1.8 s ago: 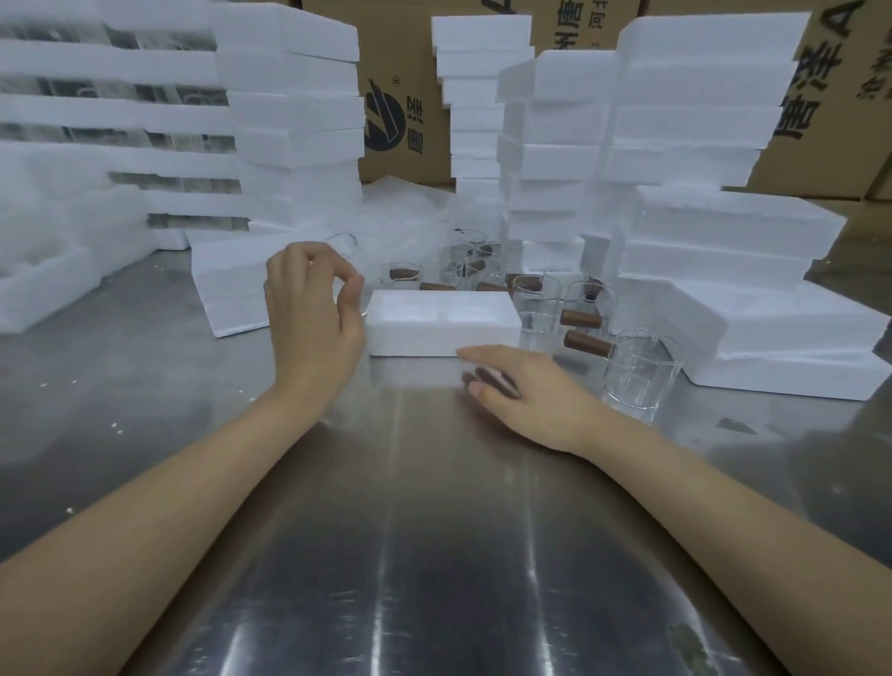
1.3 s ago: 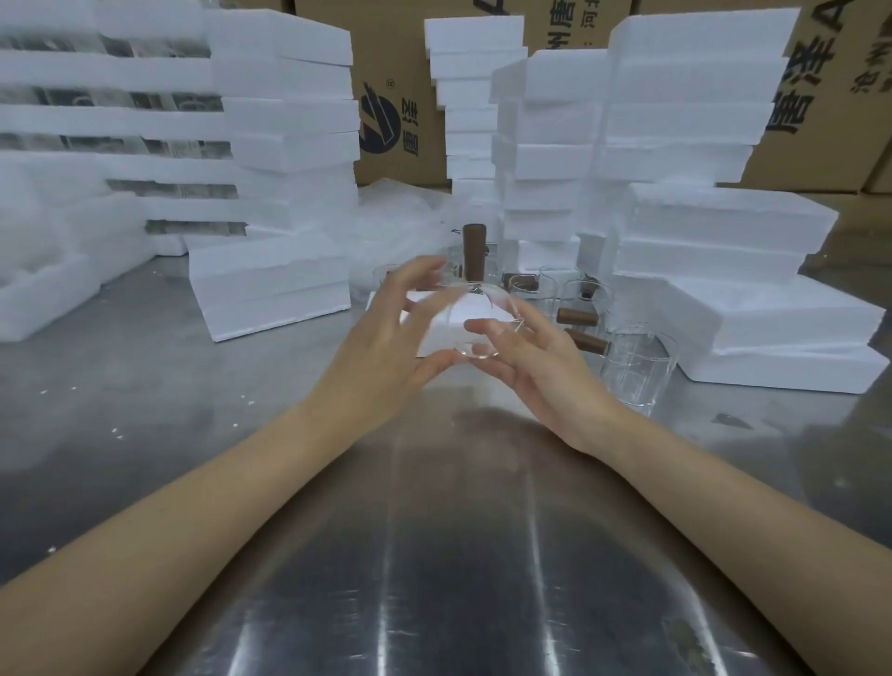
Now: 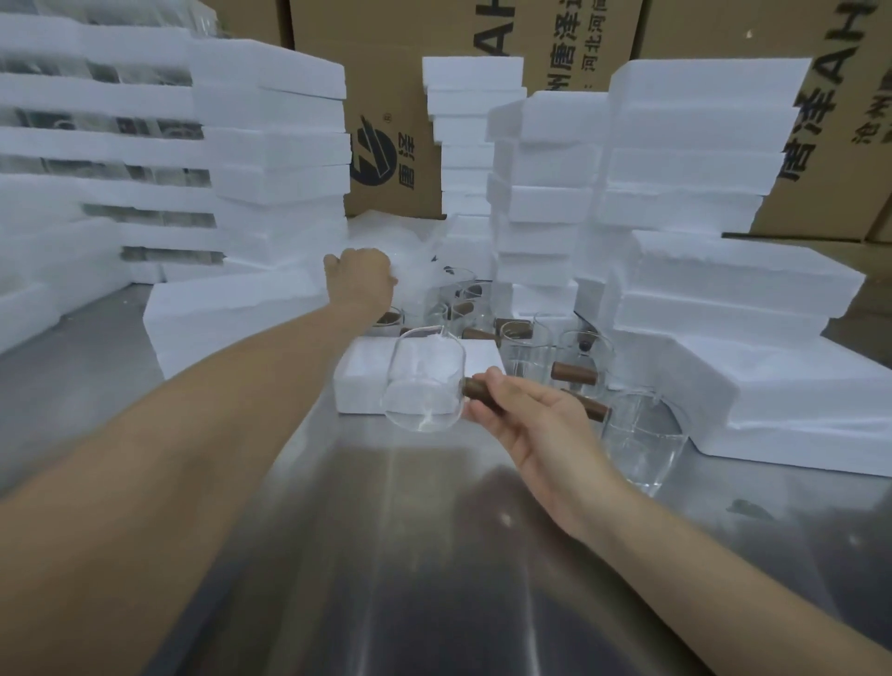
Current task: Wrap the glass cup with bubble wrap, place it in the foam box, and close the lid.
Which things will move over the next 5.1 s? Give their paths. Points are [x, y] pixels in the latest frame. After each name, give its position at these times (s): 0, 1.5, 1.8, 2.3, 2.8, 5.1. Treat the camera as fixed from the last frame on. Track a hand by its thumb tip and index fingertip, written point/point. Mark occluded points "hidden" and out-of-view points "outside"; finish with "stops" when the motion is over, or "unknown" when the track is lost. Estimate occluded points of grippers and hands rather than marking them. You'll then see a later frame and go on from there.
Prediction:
glass cup with wooden handle: [425, 379] [521, 336] [516, 346] [542, 335] [555, 322] hidden
bubble wrap bag: [397, 265] [368, 370] [389, 388] [421, 436] [432, 427] hidden
left hand: [381, 268]/[376, 276] [419, 399]/[410, 382] [425, 382]/[438, 376] [385, 412]/[428, 424] [403, 433]/[411, 432] unknown
right hand: [492, 372]/[470, 382] [541, 338]/[509, 365] [538, 341]/[504, 370] [566, 331]/[532, 359] [577, 323]/[545, 352] unknown

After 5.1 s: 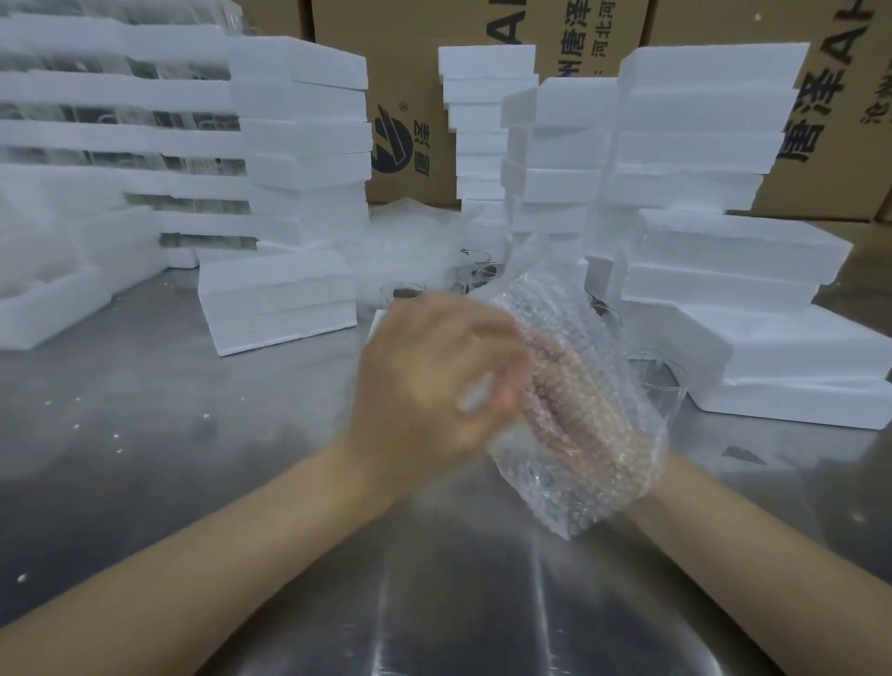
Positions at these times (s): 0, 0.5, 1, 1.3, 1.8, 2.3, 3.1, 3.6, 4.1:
glass cup with wooden handle: hidden [469, 341] [407, 307] [427, 340] [476, 371] [476, 370] [498, 383] [447, 365] [490, 359]
bubble wrap bag: hidden [534, 400] [461, 304] [485, 324] [494, 335] [505, 349] [500, 383] [452, 374] [490, 359]

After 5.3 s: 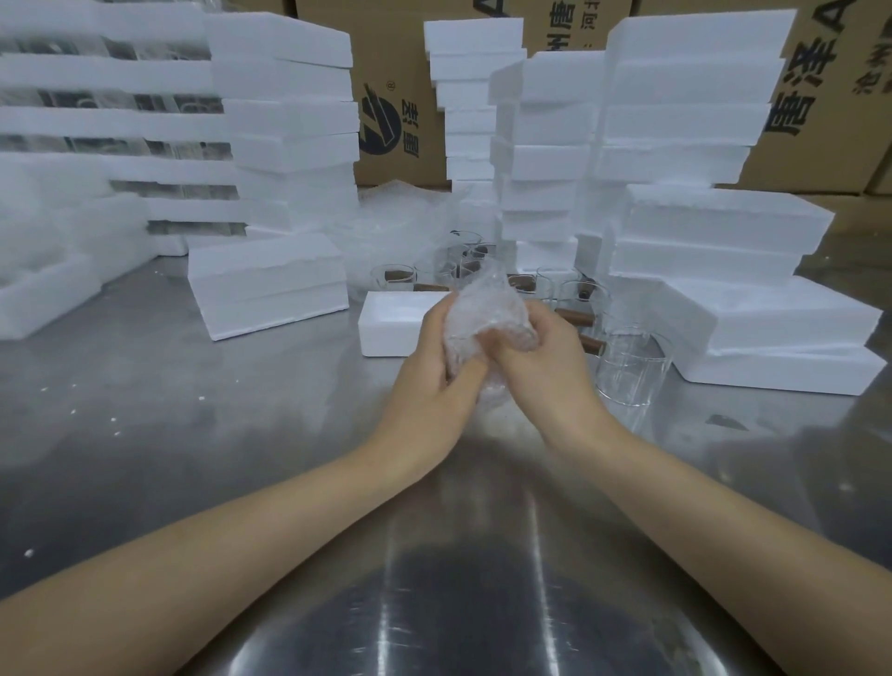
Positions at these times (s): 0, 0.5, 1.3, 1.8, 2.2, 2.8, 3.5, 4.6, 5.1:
glass cup with wooden handle: [488, 330] [456, 337] [469, 307] [428, 355] [434, 338] [453, 341] [408, 319] [398, 326] [396, 324]
bubble wrap bag: [488, 328] [456, 337] [463, 305] [428, 353] [430, 336] [448, 335] [404, 311] [404, 324] [401, 323]
white foam box base: [433, 323] [433, 323] [433, 323] [433, 323] [433, 323] [433, 323] [433, 323] [427, 355] [436, 349]
left hand: [481, 347]/[473, 292] [446, 329]/[452, 313] [389, 289]/[395, 277] [370, 266]/[390, 299] [325, 247]/[411, 269] [439, 302]/[445, 324] [381, 305]/[391, 309] [402, 322]/[421, 302] [413, 351]/[392, 298]
right hand: [479, 328]/[479, 316] [449, 344]/[458, 294] [508, 291]/[479, 308] [447, 384]/[452, 337] [443, 374]/[462, 329] [436, 373]/[490, 358] [467, 349]/[455, 328] [472, 355]/[457, 347] [578, 296]/[550, 273]

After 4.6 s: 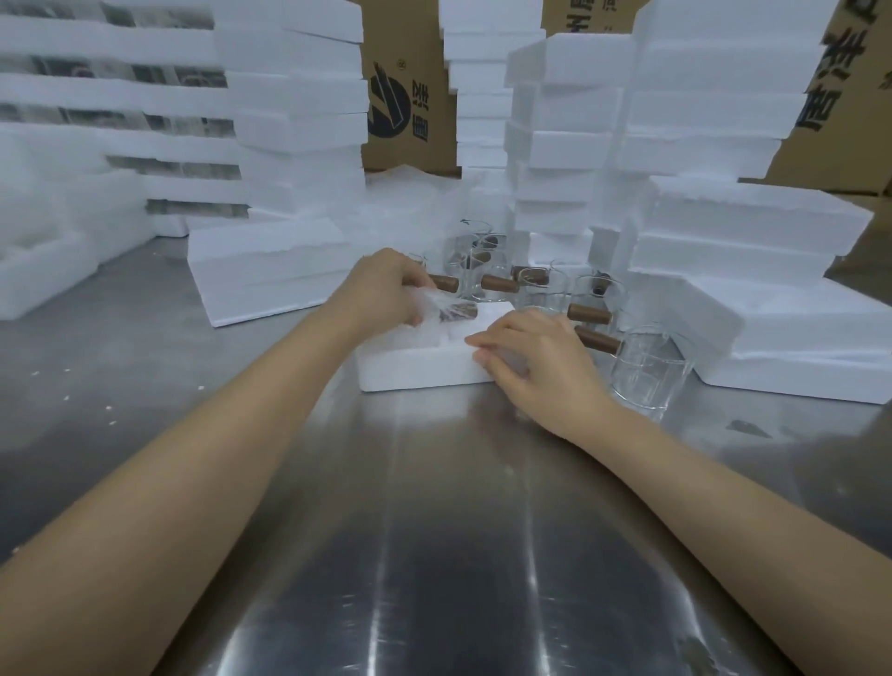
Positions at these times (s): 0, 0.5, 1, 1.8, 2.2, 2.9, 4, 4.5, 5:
white foam box base: [438, 350] [448, 343] [454, 341] [458, 339] [459, 340] [464, 343] [473, 363] stops
white foam box lid: [754, 215] [754, 215] [780, 223] [765, 229] [751, 235] [716, 153] [470, 292] [478, 302] [480, 307]
left hand: [411, 314]/[431, 293] [424, 345]/[402, 288] [432, 371]/[408, 314] [438, 368]/[395, 265] [437, 366]/[397, 267] [441, 370]/[411, 273] [427, 313]/[379, 235] [430, 330]/[401, 251] [418, 346]/[405, 263]
right hand: [485, 351]/[469, 342] [600, 292]/[571, 267] [708, 290]/[725, 255] [695, 272]/[723, 199] [697, 291]/[718, 199] [657, 217]/[682, 152] [540, 305]/[542, 274] [536, 339]/[544, 291] [565, 337]/[543, 301]

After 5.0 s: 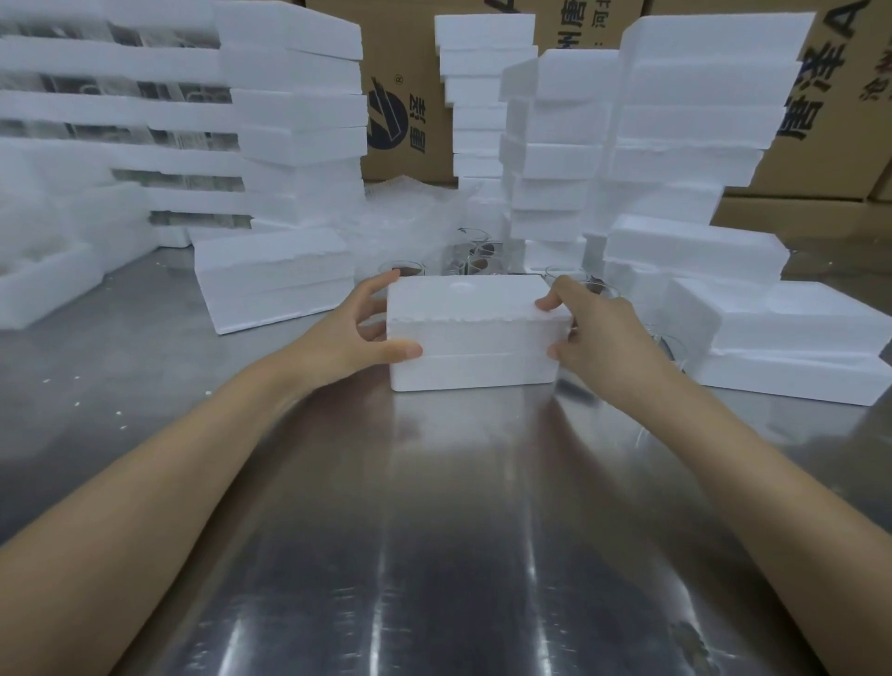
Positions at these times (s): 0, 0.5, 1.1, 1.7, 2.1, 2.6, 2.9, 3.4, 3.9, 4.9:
white foam box base: [475, 365] [472, 364] [293, 221] [281, 228] [273, 234] [273, 234] [273, 234] [273, 234] [280, 231] [263, 232]
white foam box lid: [478, 312] [475, 311] [280, 176] [277, 186] [267, 187] [278, 191] [277, 188] [273, 182] [279, 190] [257, 190]
left hand: [419, 350]/[405, 271] [423, 372]/[406, 271] [254, 232]/[191, 148] [235, 206]/[206, 167] [238, 203]/[185, 132] [253, 197]/[230, 142] [255, 202]/[216, 154] [251, 191]/[207, 161] [257, 197]/[233, 166] [237, 203]/[220, 169]
right hand: [560, 340]/[538, 306] [533, 325]/[534, 304] [489, 360]/[467, 311] [486, 366]/[469, 365] stops

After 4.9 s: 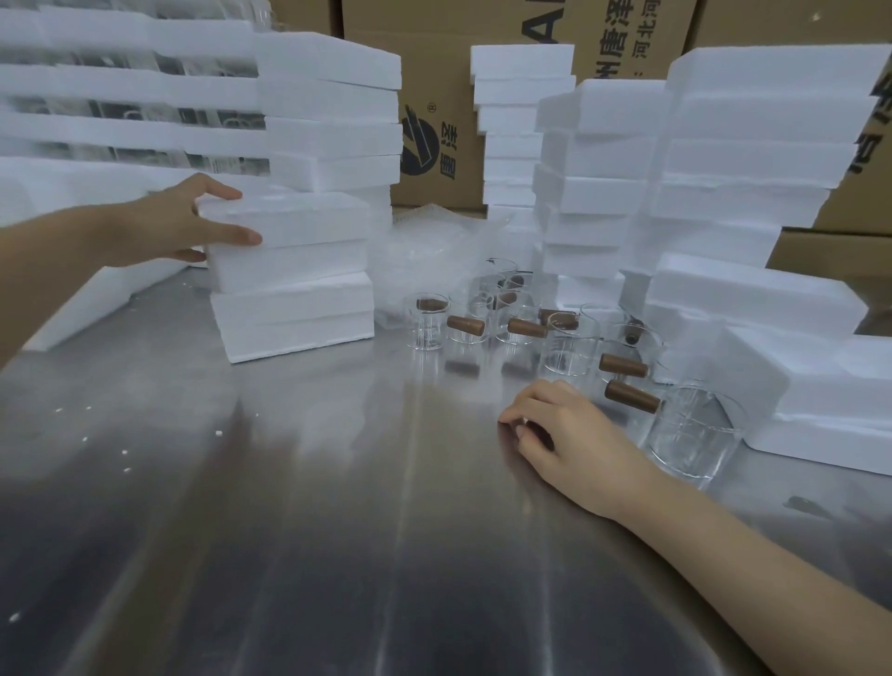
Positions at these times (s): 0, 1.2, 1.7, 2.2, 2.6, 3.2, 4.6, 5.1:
white foam box half: [754, 293] [754, 293] [763, 296] [794, 193] [449, 425] [461, 415] [445, 426] [424, 398]
white foam box half: [829, 375] [829, 375] [829, 375] [829, 375] [829, 375] [851, 373] [528, 368] [519, 389]
left hand: [262, 233]/[248, 197] [437, 362]/[439, 366] [432, 368]/[435, 377] [429, 361]/[436, 371] [326, 331]/[345, 323] [374, 331]/[385, 336] [385, 349]/[369, 322] [434, 351]/[429, 354]
right hand: [520, 422]/[499, 419] [578, 372]/[552, 365] [751, 338]/[799, 280] [778, 275]/[778, 249] [480, 443]/[450, 406] [765, 382]/[785, 352] [607, 415]/[586, 395] [540, 440]/[510, 388]

